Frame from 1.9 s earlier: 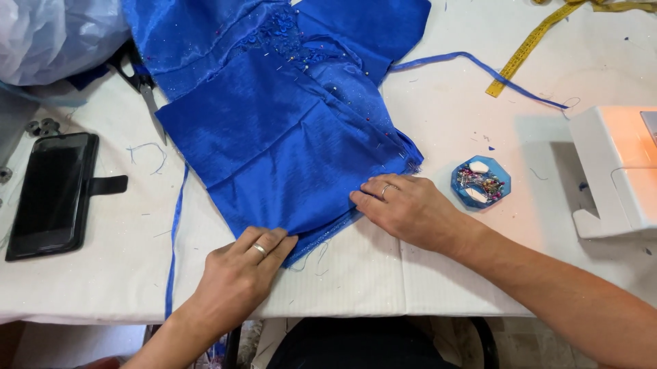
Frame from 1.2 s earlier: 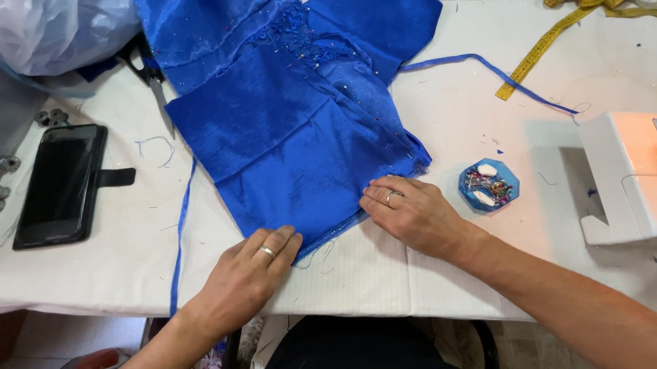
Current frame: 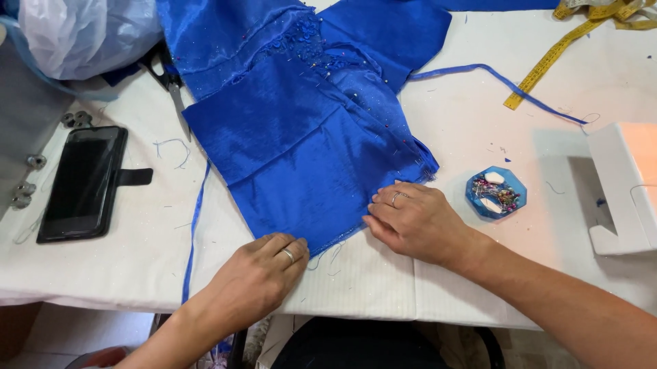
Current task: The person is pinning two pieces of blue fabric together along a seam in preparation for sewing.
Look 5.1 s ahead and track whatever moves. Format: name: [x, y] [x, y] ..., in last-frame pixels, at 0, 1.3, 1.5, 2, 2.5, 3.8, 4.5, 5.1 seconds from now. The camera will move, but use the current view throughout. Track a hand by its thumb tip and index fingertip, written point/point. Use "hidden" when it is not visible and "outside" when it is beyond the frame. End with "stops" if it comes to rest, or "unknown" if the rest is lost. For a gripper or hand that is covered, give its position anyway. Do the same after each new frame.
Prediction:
left hand: [297, 259]/[308, 248] [256, 74]/[227, 97] [258, 66]/[230, 93] [258, 74]/[233, 91] [254, 72]/[226, 79] [373, 196]/[371, 197] [373, 198]/[390, 196] [369, 200]/[388, 197]
right hand: [364, 219]/[370, 210] [313, 242]/[365, 217] [313, 242]/[364, 216] [312, 242]/[364, 213] [309, 242]/[362, 210] [412, 169]/[425, 161] stops

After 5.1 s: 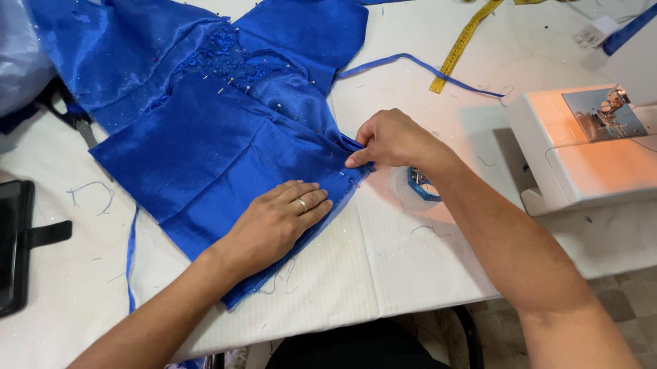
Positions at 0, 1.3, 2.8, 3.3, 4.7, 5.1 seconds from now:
sewing pin: hidden [445, 168] [359, 190] [325, 189] [321, 195] [320, 195]
left hand: [310, 210]/[330, 202] [308, 210]/[330, 204] [308, 211]/[328, 204] [305, 209]/[322, 204] [315, 221]/[315, 224] [323, 234]/[317, 219]
right hand: [352, 165]/[360, 158] [454, 175]/[451, 168] [365, 194]/[366, 183] [325, 188]/[325, 177] [321, 195]/[322, 186] [321, 196]/[321, 187]

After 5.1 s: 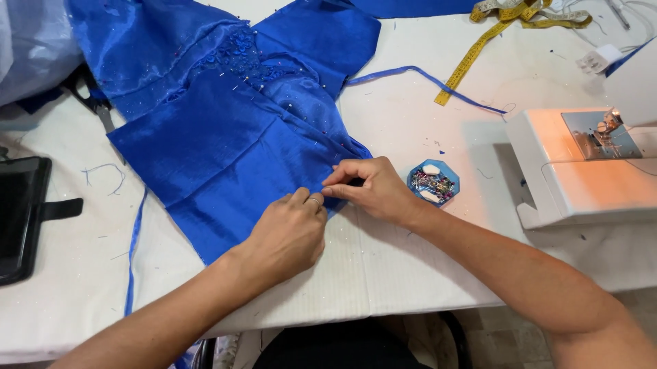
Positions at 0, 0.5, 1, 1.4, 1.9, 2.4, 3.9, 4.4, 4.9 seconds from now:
sewing pin: [321, 191] [324, 189] [323, 190] [324, 190] [325, 188] [325, 187] [322, 184] [325, 189] [330, 208]
left hand: [321, 230]/[317, 216] [316, 216]/[312, 220] [314, 219]/[310, 221] [315, 215]/[312, 220] [317, 209]/[314, 209] [316, 202]/[313, 202] stops
right hand: [322, 192]/[323, 183] [324, 190]/[322, 183] [323, 189]/[321, 184] [323, 189]/[321, 185] [325, 188]/[322, 183] [324, 188]/[322, 182] [322, 180]/[320, 180] [327, 189]/[324, 183] [333, 215]/[335, 208]

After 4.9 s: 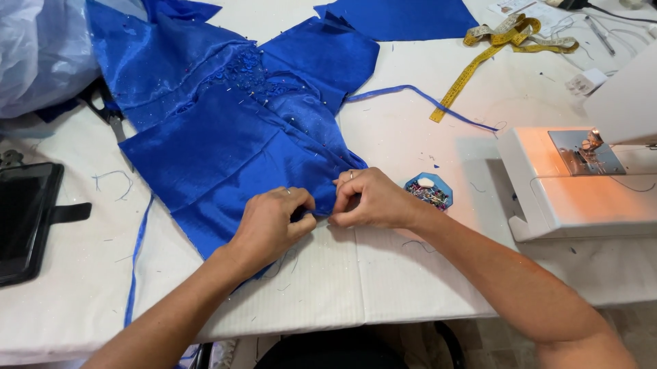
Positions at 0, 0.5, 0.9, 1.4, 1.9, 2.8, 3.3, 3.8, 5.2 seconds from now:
left hand: [310, 213]/[311, 212] [311, 214]/[310, 211] [311, 215]/[311, 212] [332, 242]/[318, 215] [328, 270]/[320, 212] [247, 301]/[245, 267] [242, 281]/[244, 268] [234, 263]/[243, 260] [230, 255]/[239, 241]
right hand: [331, 224]/[333, 217] [327, 221]/[336, 219] [326, 216]/[337, 216] [351, 178]/[368, 169] [356, 174]/[369, 145] [327, 224]/[316, 224] [326, 222]/[312, 222] [325, 225]/[312, 226] [325, 226]/[313, 232]

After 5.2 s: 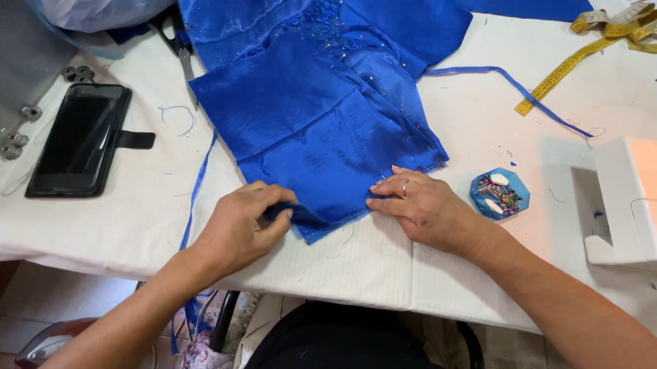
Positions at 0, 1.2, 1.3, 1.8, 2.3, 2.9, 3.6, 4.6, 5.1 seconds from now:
plain blue satin fabric panel: [310, 131] [311, 133] [311, 133] [310, 134] [303, 102] [304, 104] [303, 108] [308, 128] [307, 126]
left hand: [286, 213]/[297, 202] [306, 217]/[313, 221] [308, 221]/[311, 226] [312, 230]/[320, 224] [352, 118]/[358, 119] [356, 148]/[358, 136] [344, 183]/[365, 152] [333, 205]/[340, 210] [333, 200]/[346, 204]
right hand: [386, 203]/[370, 208] [386, 202]/[369, 204] [385, 203]/[370, 204] [395, 196]/[371, 188] [393, 193]/[384, 182] [371, 190]/[374, 183] [400, 197]/[401, 193] [373, 192]/[375, 190] [371, 192]/[375, 190]

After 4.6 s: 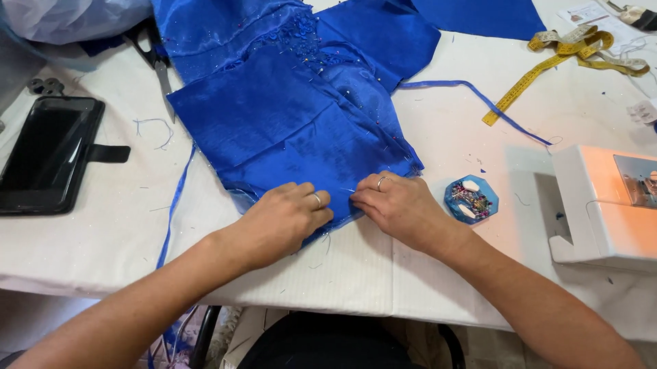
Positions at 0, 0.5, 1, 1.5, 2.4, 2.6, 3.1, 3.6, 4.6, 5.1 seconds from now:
left hand: [316, 214]/[323, 220] [316, 210]/[329, 213] [315, 218]/[322, 222] [316, 224]/[326, 226] [333, 221]/[318, 227] [333, 219]/[326, 214] [335, 217]/[330, 218] [335, 213]/[329, 218] [337, 216]/[333, 217] [315, 252]/[330, 222]
right hand: [354, 201]/[356, 199] [353, 201]/[356, 199] [355, 199]/[357, 195] [366, 189]/[360, 188] [357, 203]/[359, 202] stops

